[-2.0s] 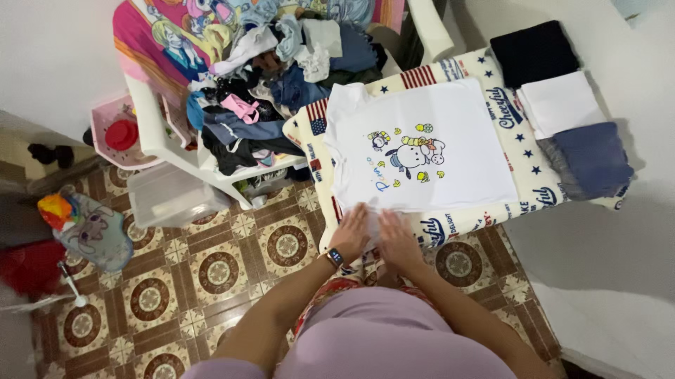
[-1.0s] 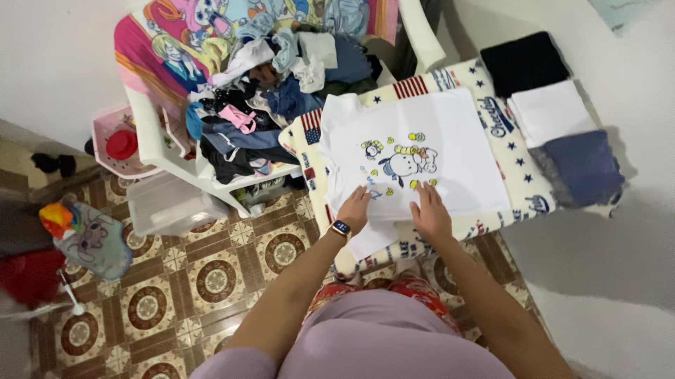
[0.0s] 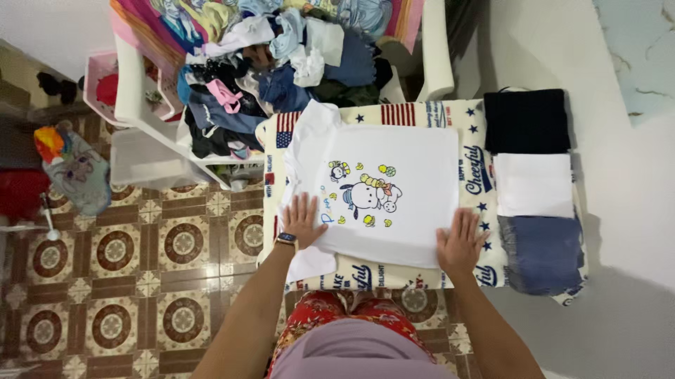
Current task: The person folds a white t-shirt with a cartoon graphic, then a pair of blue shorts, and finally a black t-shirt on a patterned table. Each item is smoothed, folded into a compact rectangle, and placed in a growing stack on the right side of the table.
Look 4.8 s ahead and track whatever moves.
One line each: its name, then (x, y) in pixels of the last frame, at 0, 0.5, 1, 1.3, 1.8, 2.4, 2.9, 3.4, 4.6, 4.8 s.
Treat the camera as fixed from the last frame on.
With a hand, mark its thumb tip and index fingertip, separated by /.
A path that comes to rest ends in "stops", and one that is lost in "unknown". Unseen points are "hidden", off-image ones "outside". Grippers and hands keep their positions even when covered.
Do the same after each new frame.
left hand: (326, 225)/(314, 195) (328, 213)/(322, 188) (328, 214)/(323, 188) (327, 215)/(322, 190) (327, 217)/(322, 192) (326, 217)/(321, 191) (366, 246)/(359, 215) (330, 258)/(334, 233) (277, 245)/(283, 230) (275, 241)/(287, 236)
right hand: (439, 228)/(462, 206) (356, 210)/(359, 185) (407, 183)/(427, 163) (374, 171)/(382, 145) (430, 151)/(453, 131) (401, 228)/(419, 205) (411, 264)/(432, 240) (430, 264)/(432, 240) (438, 268)/(438, 257) (440, 267)/(439, 259)

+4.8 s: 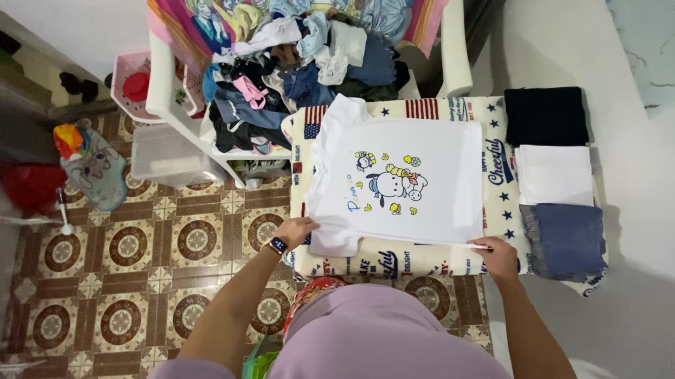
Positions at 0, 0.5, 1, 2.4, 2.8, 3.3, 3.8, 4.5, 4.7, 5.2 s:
white t-shirt with cartoon graphic: (394, 180) (397, 165) (400, 161) stops
left hand: (307, 228)/(319, 224) (311, 193)/(319, 184) (324, 156)/(326, 159) (312, 183)/(306, 183) (379, 193)/(392, 181) (396, 195)/(402, 173) (396, 195)/(402, 173) (394, 197)/(400, 175) (381, 204)/(386, 183) (326, 199)/(310, 182)
right hand: (472, 249)/(470, 242) (478, 209)/(481, 209) (474, 179)/(477, 179) (479, 200)/(493, 200) (413, 189)/(407, 174) (427, 189)/(447, 168) (432, 186)/(448, 165) (438, 189)/(455, 167) (452, 189)/(470, 168) (449, 192)/(468, 171)

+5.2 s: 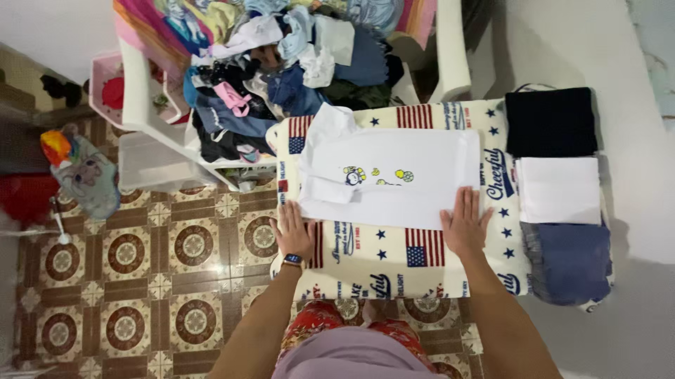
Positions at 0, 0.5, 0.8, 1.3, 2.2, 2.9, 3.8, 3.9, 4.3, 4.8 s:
white t-shirt with cartoon graphic: (388, 176) (388, 176) (388, 176) (385, 180) (383, 181) (383, 181) (386, 182) (387, 179) (390, 182) (388, 222)
left hand: (313, 220)/(296, 201) (338, 218)/(334, 200) (313, 209)/(301, 190) (307, 191)/(300, 193) (336, 210)/(333, 186) (343, 210)/(340, 186) (310, 213)/(291, 205) (310, 209)/(299, 205) (307, 210)/(308, 207) (300, 248)/(302, 247)
right hand: (442, 211)/(463, 188) (372, 226)/(373, 203) (436, 216)/(450, 194) (355, 198)/(363, 201) (339, 213)/(338, 190) (386, 216)/(397, 192) (464, 222)/(475, 232) (463, 219)/(468, 227) (477, 225)/(476, 226) (474, 272)/(472, 274)

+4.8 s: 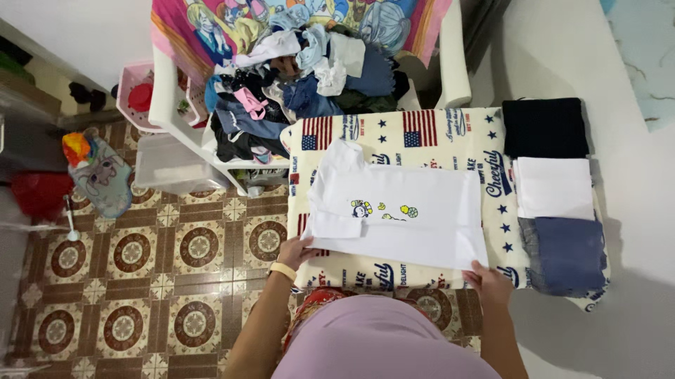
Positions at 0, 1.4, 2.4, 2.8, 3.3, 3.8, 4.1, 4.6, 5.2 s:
white t-shirt with cartoon graphic: (394, 212) (394, 211) (391, 206) (392, 209) (392, 214) (394, 211) (393, 210) (396, 228) (390, 232)
left hand: (310, 237)/(311, 237) (313, 175)/(308, 174) (345, 186)/(330, 166) (345, 176)/(344, 156) (333, 164)/(322, 143) (326, 154)/(320, 151) (323, 153)/(321, 149) (308, 215)/(310, 211) (312, 236)/(314, 229)
right hand: (476, 261)/(474, 264) (413, 172)/(429, 155) (330, 144)/(335, 139) (352, 162)/(358, 152) (389, 159)/(391, 157) (467, 175)/(471, 170) (469, 178)/(475, 174) (480, 226)/(478, 219) (478, 241)/(469, 236)

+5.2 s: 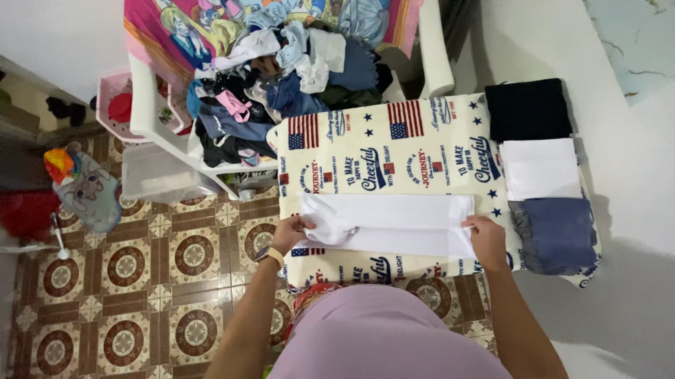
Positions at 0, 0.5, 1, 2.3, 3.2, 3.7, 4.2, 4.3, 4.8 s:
left hand: (308, 235)/(310, 227) (315, 238)/(317, 232) (310, 237)/(312, 232) (311, 215)/(308, 221) (302, 199)/(303, 209) (298, 205)/(295, 208) (348, 218)/(348, 201) (347, 220)/(348, 200) (346, 218)/(341, 196)
right hand: (474, 228)/(464, 223) (333, 256)/(337, 229) (344, 230)/(339, 223) (348, 215)/(354, 207) (392, 211)/(392, 202) (432, 215)/(451, 196) (366, 216)/(362, 197) (361, 220)/(357, 199) (422, 212)/(436, 188)

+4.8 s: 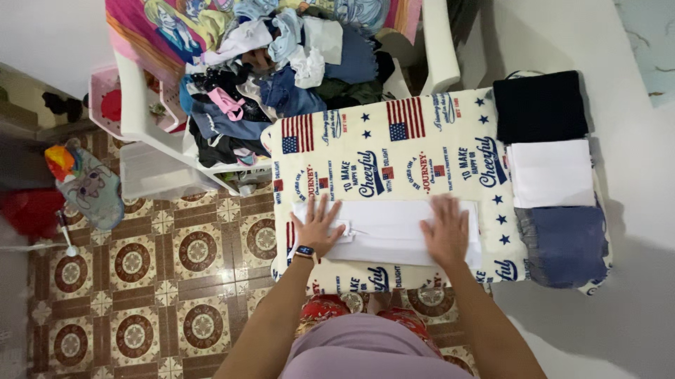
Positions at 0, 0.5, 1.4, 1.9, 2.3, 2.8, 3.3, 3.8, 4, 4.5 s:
white t-shirt with cartoon graphic: (384, 231) (384, 231) (384, 231) (384, 231) (384, 231) (384, 231) (386, 232) (388, 232) (386, 212) (373, 187)
left hand: (343, 226)/(337, 202) (331, 218)/(322, 194) (316, 202)/(308, 201) (345, 225)/(340, 200) (346, 227)/(345, 202) (345, 226)/(344, 202) (310, 225)/(290, 222) (317, 215)/(307, 210) (315, 184)/(305, 175) (332, 116)/(329, 103)
right hand: (421, 220)/(437, 195) (440, 222)/(464, 198) (436, 219)/(461, 199) (403, 225)/(416, 201) (398, 224)/(418, 200) (444, 220)/(463, 200) (467, 224)/(478, 233) (469, 219)/(468, 222) (471, 225)/(467, 230) (416, 248)/(417, 245)

